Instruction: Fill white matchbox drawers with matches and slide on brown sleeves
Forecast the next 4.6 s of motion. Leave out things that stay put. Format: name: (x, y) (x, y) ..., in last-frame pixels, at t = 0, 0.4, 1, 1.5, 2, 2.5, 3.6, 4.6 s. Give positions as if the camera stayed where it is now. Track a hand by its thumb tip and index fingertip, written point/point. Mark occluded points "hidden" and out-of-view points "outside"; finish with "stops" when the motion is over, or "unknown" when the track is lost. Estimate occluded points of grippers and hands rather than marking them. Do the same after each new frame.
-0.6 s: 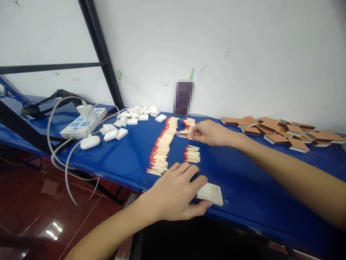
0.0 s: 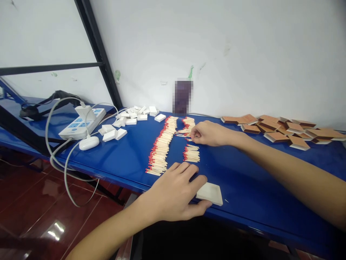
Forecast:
left hand: (211, 204)/(203, 185) (211, 204)/(202, 185) (211, 204)/(202, 186) (212, 204)/(202, 186) (211, 204)/(202, 186) (211, 204)/(202, 186) (206, 198)/(203, 184) (208, 203)/(202, 188)
right hand: (197, 140)/(197, 142) (196, 143)/(198, 147) (191, 139)/(192, 143) (184, 137)/(181, 139) (194, 141)/(193, 145) (192, 148)/(188, 141) (195, 161)/(186, 144) (190, 159)/(187, 145)

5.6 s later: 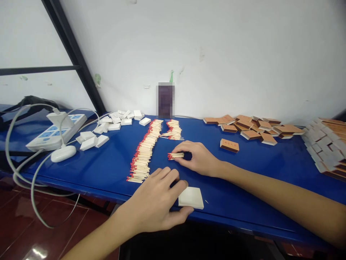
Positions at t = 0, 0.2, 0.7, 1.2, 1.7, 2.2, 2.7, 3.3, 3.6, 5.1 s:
white matchbox drawer: (191, 197) (189, 193) (188, 189) (185, 187) (185, 187) (185, 187) (185, 187) (185, 187) (185, 187) (184, 181)
small bunch of red-tipped matches: (176, 155) (177, 155) (179, 156) (186, 161) (190, 158) (188, 158) (186, 159) (184, 159) (184, 159) (182, 179)
left hand: (189, 206)/(186, 191) (189, 202)/(184, 188) (187, 197)/(183, 185) (183, 170)/(185, 160) (186, 160)/(182, 160) (180, 158)/(180, 163) (181, 172)/(188, 175) (182, 189)/(185, 191) (182, 199)/(187, 175) (184, 191)/(183, 174)
right hand: (175, 157)/(171, 157) (175, 157)/(172, 157) (179, 158)/(176, 159) (187, 161)/(182, 161) (189, 161)/(185, 162) (187, 161)/(183, 161) (186, 161)/(181, 161) (185, 161)/(179, 162) (186, 160)/(180, 161) (185, 181)/(180, 183)

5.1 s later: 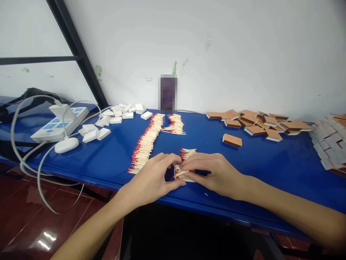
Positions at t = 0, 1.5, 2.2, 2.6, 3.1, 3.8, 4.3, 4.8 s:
small bunch of red-tipped matches: (183, 173) (187, 177) (187, 179) (187, 180) (188, 180) (189, 178) (188, 179) (187, 155)
left hand: (184, 183)/(183, 167) (177, 176)/(184, 177) (183, 185)/(187, 180) (184, 186)/(188, 178) (186, 186)/(181, 183) (185, 186)/(178, 181) (185, 185)/(186, 176) (185, 184)/(185, 178)
right hand: (185, 174)/(180, 176) (192, 187)/(186, 178) (195, 185)/(190, 181) (195, 184)/(192, 182) (194, 185)/(196, 187) (194, 185)/(192, 178) (194, 184)/(193, 180) (197, 172)/(193, 169)

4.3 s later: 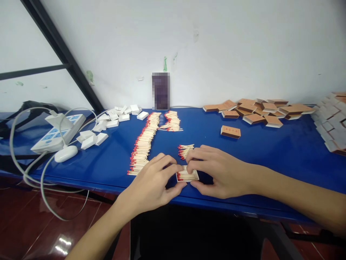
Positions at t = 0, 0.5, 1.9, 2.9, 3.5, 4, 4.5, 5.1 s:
white matchbox drawer: (188, 174) (187, 173) (187, 174) (186, 175) (187, 173) (188, 174) (188, 177) (190, 182)
small bunch of red-tipped matches: (187, 176) (185, 152) (185, 153) (185, 174) (187, 174) (187, 175) (186, 153) (187, 154)
left hand: (185, 182)/(185, 173) (185, 182)/(184, 175) (184, 182)/(183, 172) (186, 184)/(181, 173) (186, 183)/(185, 173) (186, 183)/(185, 173) (186, 186)/(184, 177) (187, 191)/(185, 182)
right hand: (194, 181)/(193, 177) (196, 168)/(192, 166) (192, 156)/(186, 161) (189, 175)/(183, 182) (195, 171)/(192, 176) (194, 170)/(192, 177) (196, 164)/(197, 168) (191, 159)/(190, 156)

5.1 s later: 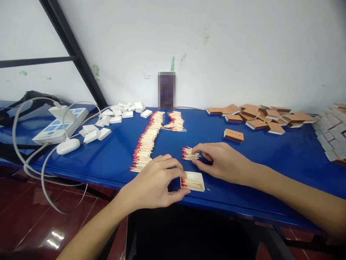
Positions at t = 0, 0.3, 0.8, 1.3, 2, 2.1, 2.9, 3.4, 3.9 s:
white matchbox drawer: (192, 181) (193, 181) (192, 182) (190, 175) stops
small bunch of red-tipped matches: (190, 154) (190, 154) (194, 164) (191, 160) (187, 175) (187, 175) (191, 157) (193, 163) (193, 165)
left hand: (189, 190)/(187, 181) (190, 190)/(187, 181) (189, 190)/(187, 181) (187, 185)/(184, 167) (189, 185)/(187, 172) (188, 185)/(186, 172) (189, 185)/(188, 174) stops
right hand: (194, 159)/(193, 156) (195, 159)/(193, 159) (196, 163)/(201, 167) (197, 158)/(198, 163) (189, 173)/(194, 177) (192, 172)/(195, 177) (197, 163)/(194, 161) (195, 163)/(200, 165) (197, 163)/(204, 168)

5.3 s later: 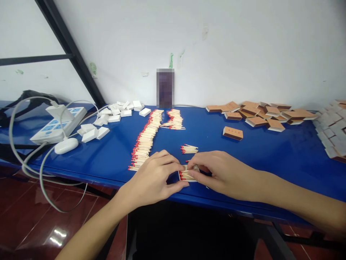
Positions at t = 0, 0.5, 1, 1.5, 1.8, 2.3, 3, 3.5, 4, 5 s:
small bunch of red-tipped matches: (187, 174) (189, 173) (189, 174) (189, 150) (188, 151) (190, 156) (186, 172) (186, 174) (189, 147) (192, 157)
left hand: (189, 185)/(187, 173) (189, 186)/(190, 172) (189, 186)/(187, 177) (189, 186)/(187, 175) (189, 185)/(186, 174) (189, 186)/(187, 175) (187, 182)/(183, 165) (188, 183)/(187, 174) (188, 183)/(188, 170) (188, 184)/(188, 170)
right hand: (188, 173)/(196, 179) (193, 168)/(193, 172) (195, 168)/(196, 174) (198, 160)/(196, 165) (195, 157)/(196, 159) (195, 156)/(196, 159) (190, 173)/(194, 175) (187, 173)/(192, 177) (191, 151)/(190, 147) (194, 156)/(195, 160)

